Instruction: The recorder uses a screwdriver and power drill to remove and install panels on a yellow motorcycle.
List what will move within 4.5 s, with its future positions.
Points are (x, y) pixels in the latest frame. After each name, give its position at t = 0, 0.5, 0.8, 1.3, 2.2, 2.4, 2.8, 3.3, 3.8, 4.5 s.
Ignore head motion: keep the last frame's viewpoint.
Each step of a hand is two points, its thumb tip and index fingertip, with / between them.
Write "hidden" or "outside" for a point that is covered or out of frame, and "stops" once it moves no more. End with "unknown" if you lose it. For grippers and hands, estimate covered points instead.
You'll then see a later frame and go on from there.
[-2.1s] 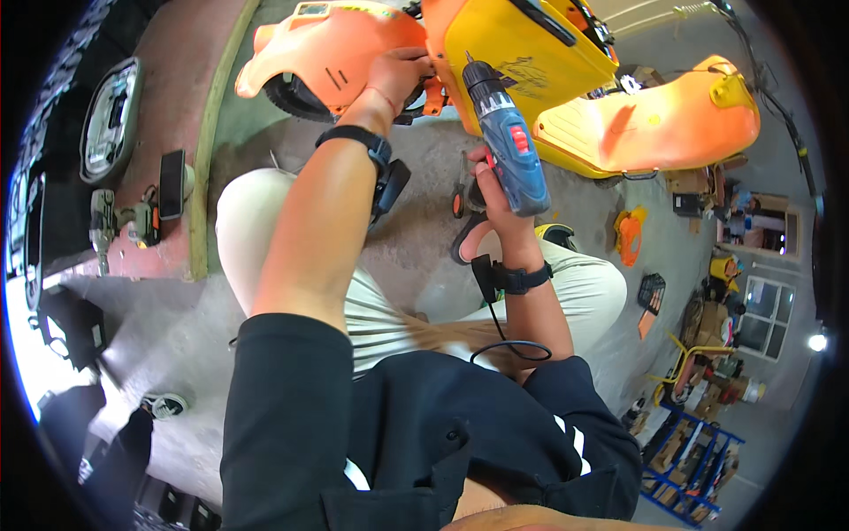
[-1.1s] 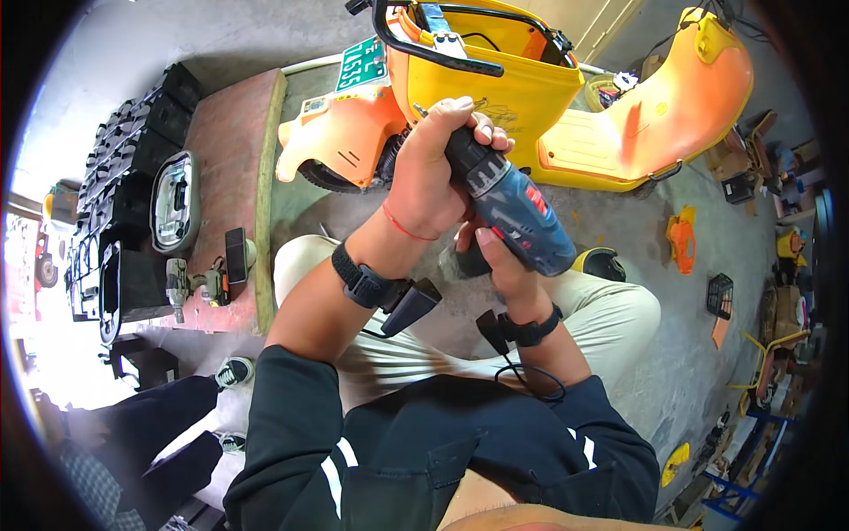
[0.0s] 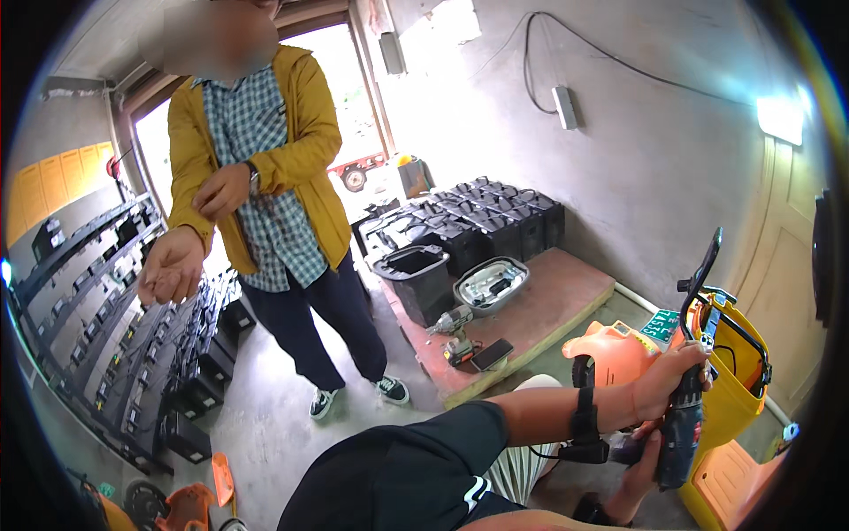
blue cordless drill: (682, 418) (689, 403) (705, 439) (743, 485) (685, 446) (690, 443) (691, 447) (687, 436) (675, 359) (678, 351)
left hand: (707, 347)/(704, 355) (704, 308)/(713, 321) (720, 343)/(728, 368) (690, 334)/(704, 344) (706, 347)/(709, 359) (708, 346)/(716, 357) (693, 329)/(707, 337) (705, 384)/(709, 398) (666, 306)/(675, 316) (673, 286)/(678, 292)
right hand: (662, 434)/(658, 425) (677, 400)/(673, 386) (697, 434)/(701, 414) (731, 489)/(759, 453) (660, 449)/(671, 433) (665, 446)/(676, 430) (667, 451)/(678, 431) (671, 448)/(679, 423) (617, 436)/(608, 445) (579, 421)/(568, 429)

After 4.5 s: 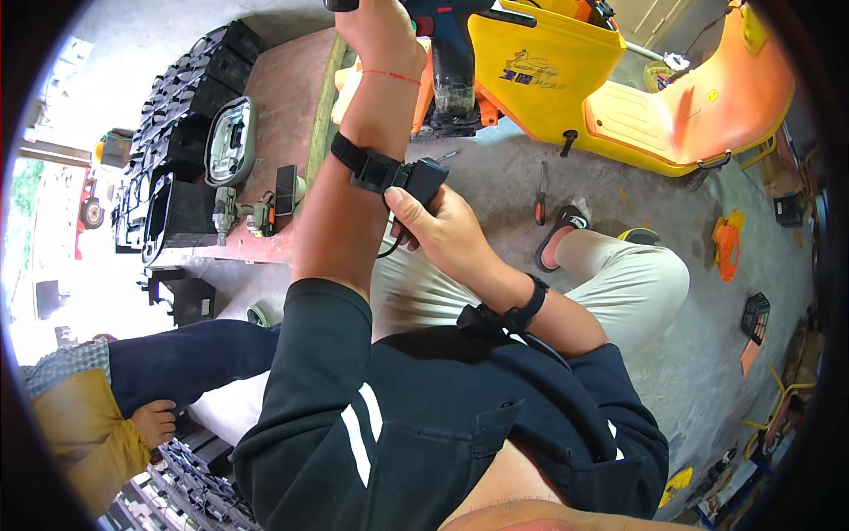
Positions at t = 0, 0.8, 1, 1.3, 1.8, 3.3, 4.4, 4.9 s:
blue cordless drill: (444, 19) (474, 3) (476, 29) (473, 20) (490, 25) outside (506, 11) (602, 55)
left hand: outside outside (459, 8)/(453, 7) outside outside/(468, 3) outside outside outside/(589, 15)
right hand: (392, 191)/(394, 205) (375, 171)/(377, 147) (386, 203)/(390, 188) (376, 181)/(388, 171) (386, 179)/(388, 177) (434, 185)/(436, 164) (556, 103)/(531, 93) (587, 76)/(558, 64)

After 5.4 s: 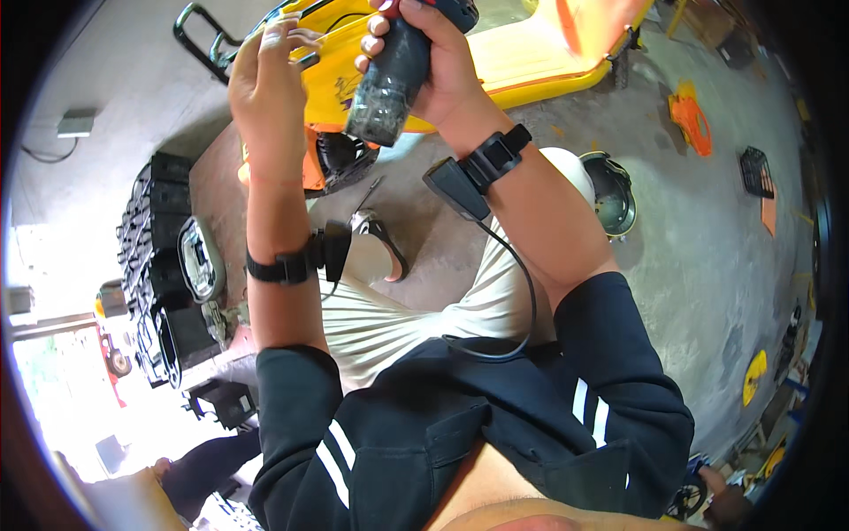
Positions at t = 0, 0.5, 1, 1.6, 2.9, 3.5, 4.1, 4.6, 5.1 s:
blue cordless drill: (411, 40) outside outside outside outside outside outside (478, 4) (502, 78)
left hand: (288, 31)/(311, 26) (502, 132)/(482, 140) (504, 160)/(474, 167) (493, 179)/(501, 153) (432, 136)/(434, 114) (514, 145)/(509, 139) (542, 156)/(534, 151) (266, 33)/(293, 24) (359, 82)/(374, 69)
right hand: (405, 7)/(381, 11) outside outside outside outside outside outside (461, 25)/(448, 20) (487, 54)/(472, 51)

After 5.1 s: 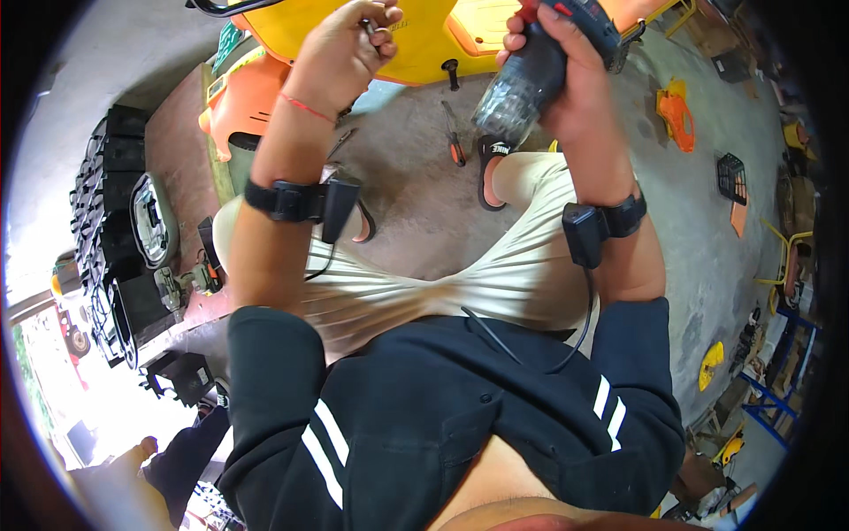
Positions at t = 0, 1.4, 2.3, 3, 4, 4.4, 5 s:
blue cordless drill: (554, 40) (319, 98) (278, 68) (314, 60) (334, 75) (348, 73) (378, 59)
black helmet with yellowish rim: (605, 178) (605, 178) (587, 167) (589, 174) (562, 156) stops
left hand: (375, 13)/(394, 3) (230, 63)/(313, 17) (249, 30)/(282, 20) (298, 16)/(318, 21) (296, 26)/(314, 29) (310, 25)/(341, 32) (372, 21)/(387, 18)
right hand: (546, 11)/(525, 4) (380, 59)/(363, 52) (601, 191)/(592, 191) (552, 204)/(550, 202) (535, 180)/(534, 181) (548, 185)/(546, 187) (653, 87)/(652, 79)

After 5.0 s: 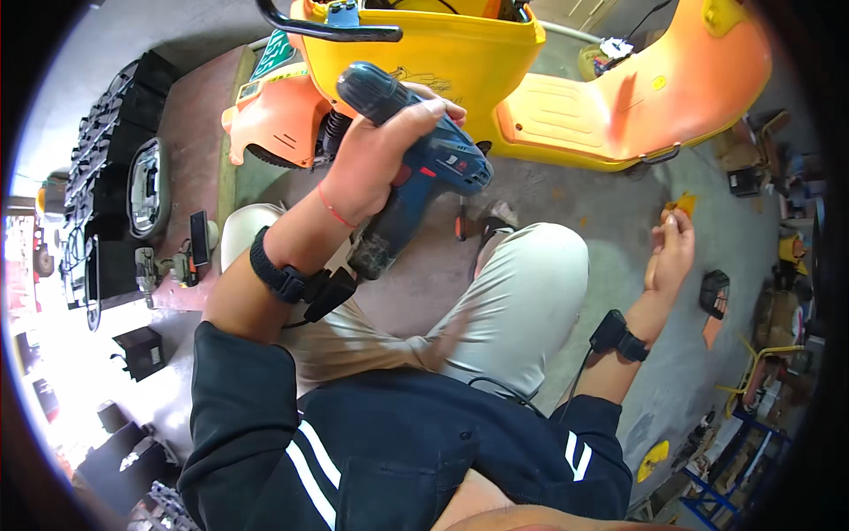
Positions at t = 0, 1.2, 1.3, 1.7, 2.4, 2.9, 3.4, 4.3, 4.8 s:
blue cordless drill: (424, 149) (414, 126) (407, 126) (400, 126) (399, 147) (426, 170) (407, 183) (411, 185) (405, 192)
short dark driver bit: hidden (389, 117) (376, 117) (361, 98) (342, 76) (428, 127) (398, 131) (409, 146) (394, 134)
left hand: (433, 105)/(447, 102) (431, 151)/(412, 117) (429, 150)/(412, 115) (425, 146)/(407, 117) (414, 112)/(406, 103) (457, 165)/(438, 143) (440, 163)/(429, 152) (435, 168)/(429, 157) (431, 166)/(422, 153)
right hand: (667, 219)/(669, 211) (387, 126)/(391, 97) (381, 122)/(387, 99) (389, 125)/(392, 92) (396, 167)/(387, 168) (403, 210)/(420, 197) (401, 217)/(409, 237) (393, 222)/(426, 212) (410, 207)/(408, 186)

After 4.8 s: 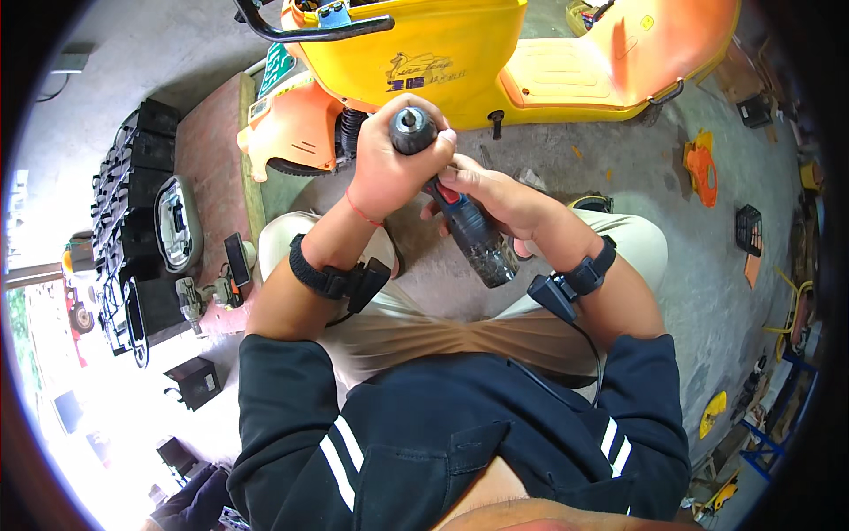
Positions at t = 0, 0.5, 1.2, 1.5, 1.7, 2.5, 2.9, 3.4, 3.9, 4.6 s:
blue cordless drill: (431, 166) (420, 161) (419, 160) (419, 159) (418, 159) (424, 159) (436, 159) (418, 135) (448, 80) (417, 121)
short dark driver bit: (409, 114) (392, 102) (397, 104) (398, 110) (397, 110) (403, 108) (423, 103) (355, 61) (354, 56) (355, 99)
left hand: (450, 136)/(440, 126) (439, 127)/(430, 120) (441, 128)/(430, 119) (436, 132)/(428, 120) (438, 132)/(429, 121) (445, 131)/(433, 119) (451, 128)/(440, 117) (403, 75)/(403, 69) (326, 90)/(342, 87) (379, 93)/(380, 95)
right hand: (439, 178)/(433, 163) (435, 182)/(431, 165) (435, 183)/(428, 165) (433, 185)/(427, 168) (433, 185)/(427, 165) (433, 182)/(422, 174) (438, 181)/(430, 163) (514, 158)/(418, 176) (446, 133)/(436, 93) (428, 158)/(415, 125)

